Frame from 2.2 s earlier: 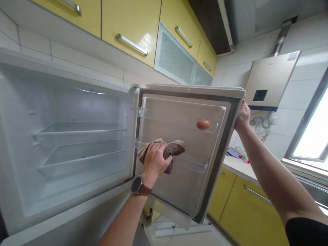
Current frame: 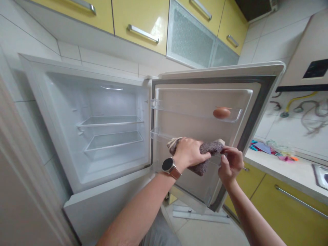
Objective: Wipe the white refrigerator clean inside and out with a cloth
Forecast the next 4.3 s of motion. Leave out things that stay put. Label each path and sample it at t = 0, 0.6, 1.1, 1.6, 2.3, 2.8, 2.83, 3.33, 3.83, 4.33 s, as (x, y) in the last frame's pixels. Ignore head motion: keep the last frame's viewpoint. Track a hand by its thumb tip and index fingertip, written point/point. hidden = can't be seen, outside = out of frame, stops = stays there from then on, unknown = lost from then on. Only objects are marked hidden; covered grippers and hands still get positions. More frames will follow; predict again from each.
brown patterned cloth: (201, 152) (166, 140) (191, 154) (183, 149) (193, 158) (180, 149) (177, 147) (168, 143) (170, 163) (148, 164)
left hand: (210, 153)/(201, 150) (171, 135)/(168, 139) (203, 148)/(192, 149) (192, 142)/(183, 146) (211, 156)/(192, 154) (191, 145)/(180, 147) (187, 143)/(176, 145) (175, 136)/(168, 140) (163, 164)/(167, 165) (148, 162)/(148, 161)
right hand: (223, 155)/(222, 152) (222, 157)/(220, 161) (220, 160)/(218, 163) (219, 160)/(218, 163) (219, 159)/(218, 163) (220, 159)/(219, 163) (220, 159)/(219, 163) (218, 161)/(218, 164) stops

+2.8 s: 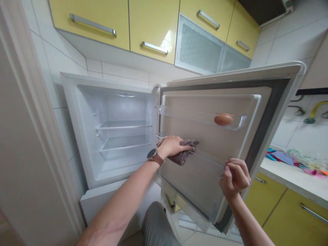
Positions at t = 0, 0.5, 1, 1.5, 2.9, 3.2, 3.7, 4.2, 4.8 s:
brown patterned cloth: (182, 151) (174, 147) (175, 167) (155, 167) (176, 192) (170, 184) (192, 209) (170, 186) (178, 193)
white refrigerator door: (208, 145) (206, 142) (206, 142) (202, 138) stops
left hand: (192, 148)/(182, 150) (181, 141)/(175, 144) (168, 167)/(172, 169) (155, 165)/(154, 164) (182, 191)/(178, 193) (179, 186)/(179, 188) (194, 227)/(200, 215) (179, 193)/(180, 192) (188, 195)/(182, 196)

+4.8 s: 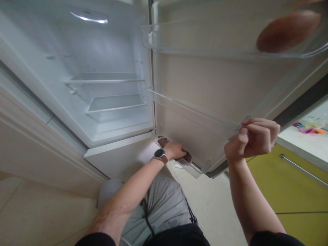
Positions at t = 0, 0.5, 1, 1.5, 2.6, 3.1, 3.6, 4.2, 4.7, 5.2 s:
brown patterned cloth: (175, 150) (167, 144) (187, 158) (164, 132) (179, 134) (193, 142) (176, 138) (134, 137) (140, 149) (159, 148)
left hand: (185, 152)/(179, 153) (178, 147)/(173, 147) (198, 163)/(191, 163) (159, 128)/(162, 132) (178, 128)/(177, 122) (197, 135)/(195, 124) (169, 124)/(177, 125) (124, 133)/(138, 127) (138, 150)/(144, 143) (145, 153)/(151, 142)
right hand: (243, 130)/(240, 133) (243, 130)/(241, 131) (245, 129)/(242, 130) (245, 127)/(241, 131) (243, 127)/(240, 130) (246, 125)/(243, 128) (242, 128)/(240, 130) (176, 150)/(168, 148) (147, 149)/(140, 141) (164, 154)/(162, 148)

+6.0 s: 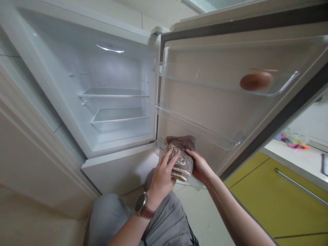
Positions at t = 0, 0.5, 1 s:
brown patterned cloth: (181, 156) (160, 151) (165, 129)
left hand: (178, 173)/(181, 153) (155, 146)/(154, 143) (174, 137)/(172, 133)
right hand: (185, 150)/(182, 149) (250, 154)/(263, 150) (251, 145)/(249, 142)

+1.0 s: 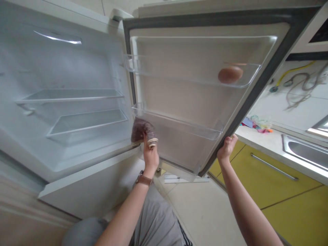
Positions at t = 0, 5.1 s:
white refrigerator door: (191, 99) (163, 116)

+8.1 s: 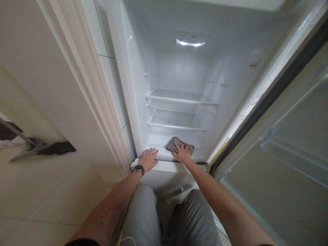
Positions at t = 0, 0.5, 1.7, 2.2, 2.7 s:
brown patterned cloth: (180, 146) (170, 144) (165, 129) (164, 127) (162, 126)
right hand: (173, 152)/(175, 145) (161, 151)/(163, 144) (161, 133)/(163, 128) unknown

